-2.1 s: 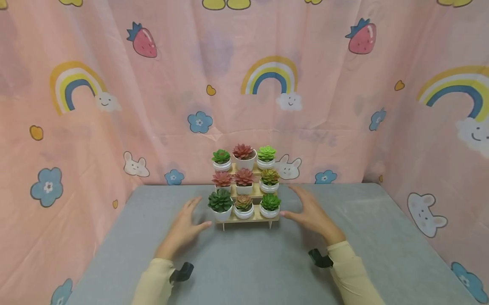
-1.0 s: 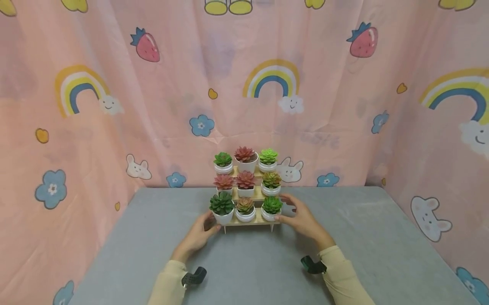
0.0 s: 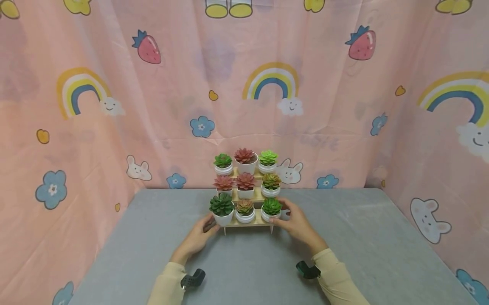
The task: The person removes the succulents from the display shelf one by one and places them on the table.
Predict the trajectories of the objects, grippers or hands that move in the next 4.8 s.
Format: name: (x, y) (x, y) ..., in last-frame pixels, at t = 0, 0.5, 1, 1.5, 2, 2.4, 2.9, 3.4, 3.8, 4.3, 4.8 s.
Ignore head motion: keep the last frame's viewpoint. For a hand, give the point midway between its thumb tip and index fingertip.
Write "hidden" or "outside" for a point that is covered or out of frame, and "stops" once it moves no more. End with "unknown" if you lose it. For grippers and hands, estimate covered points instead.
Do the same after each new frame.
green succulent in round white pot: (271, 210) (272, 210) (280, 205) (298, 203) (299, 210) (301, 216) stops
right hand: (278, 208) (278, 208) (286, 205) (303, 201) (304, 210) (306, 215) (305, 213) (305, 201) (288, 203) (262, 214) (255, 209)

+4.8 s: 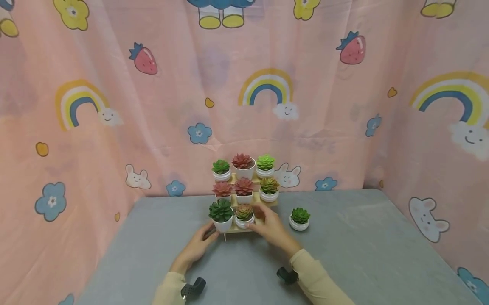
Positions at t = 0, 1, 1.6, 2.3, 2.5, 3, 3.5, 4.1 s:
orange-tipped succulent in round white pot: (244, 216) (254, 219) (288, 209) (314, 200) (318, 201) (322, 206) (324, 210) (325, 217)
right hand: (254, 213) (259, 218) (295, 207) (320, 197) (322, 197) (326, 204) (328, 208) (328, 215)

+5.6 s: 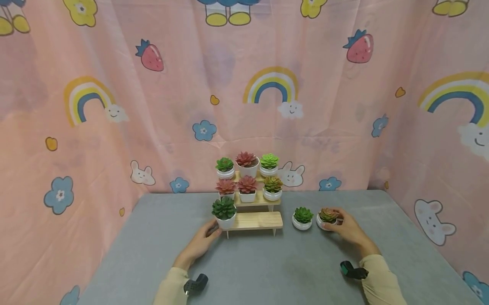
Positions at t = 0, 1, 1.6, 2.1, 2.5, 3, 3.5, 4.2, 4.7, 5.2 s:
large dark green succulent in tapered white pot: (225, 213) (225, 213) (225, 213) (225, 213) (225, 213) (225, 213) (224, 212) (227, 214) (241, 216) (256, 218)
right hand: (332, 215) (328, 199) (302, 207) (279, 218) (258, 218) (240, 211) (236, 211) (235, 212) (250, 215) (265, 216)

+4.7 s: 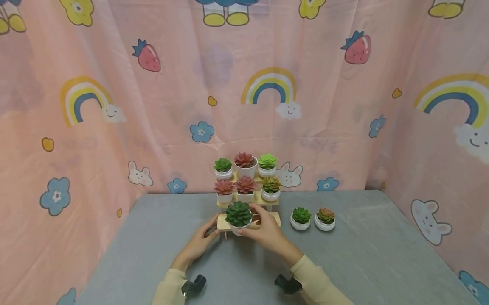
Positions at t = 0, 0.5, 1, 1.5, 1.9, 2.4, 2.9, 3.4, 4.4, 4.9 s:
large dark green succulent in tapered white pot: (239, 217) (255, 218) (272, 217) (290, 210) (309, 203) (329, 198) (340, 201) (350, 203) (351, 214) (351, 215)
right hand: (248, 215) (263, 217) (280, 215) (300, 209) (320, 202) (338, 197) (349, 200) (357, 201) (360, 211) (360, 212)

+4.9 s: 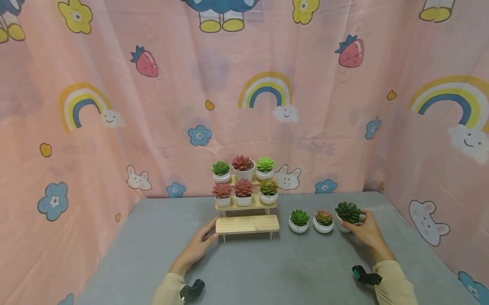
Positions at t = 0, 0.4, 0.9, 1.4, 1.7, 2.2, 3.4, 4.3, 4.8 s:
right hand: (359, 213) (358, 210) (360, 200) (338, 195) (322, 198) (295, 211) (283, 191) (275, 187) (276, 190)

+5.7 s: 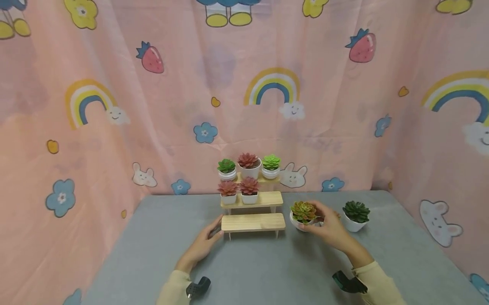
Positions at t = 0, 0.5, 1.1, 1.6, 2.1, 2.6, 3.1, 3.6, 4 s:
yellow-olive succulent in round white pot: (303, 215) (309, 230) (310, 238) stops
right hand: (306, 213) (313, 227) (312, 236) (313, 238) (317, 237) (322, 227) (320, 222) (307, 209) (278, 193)

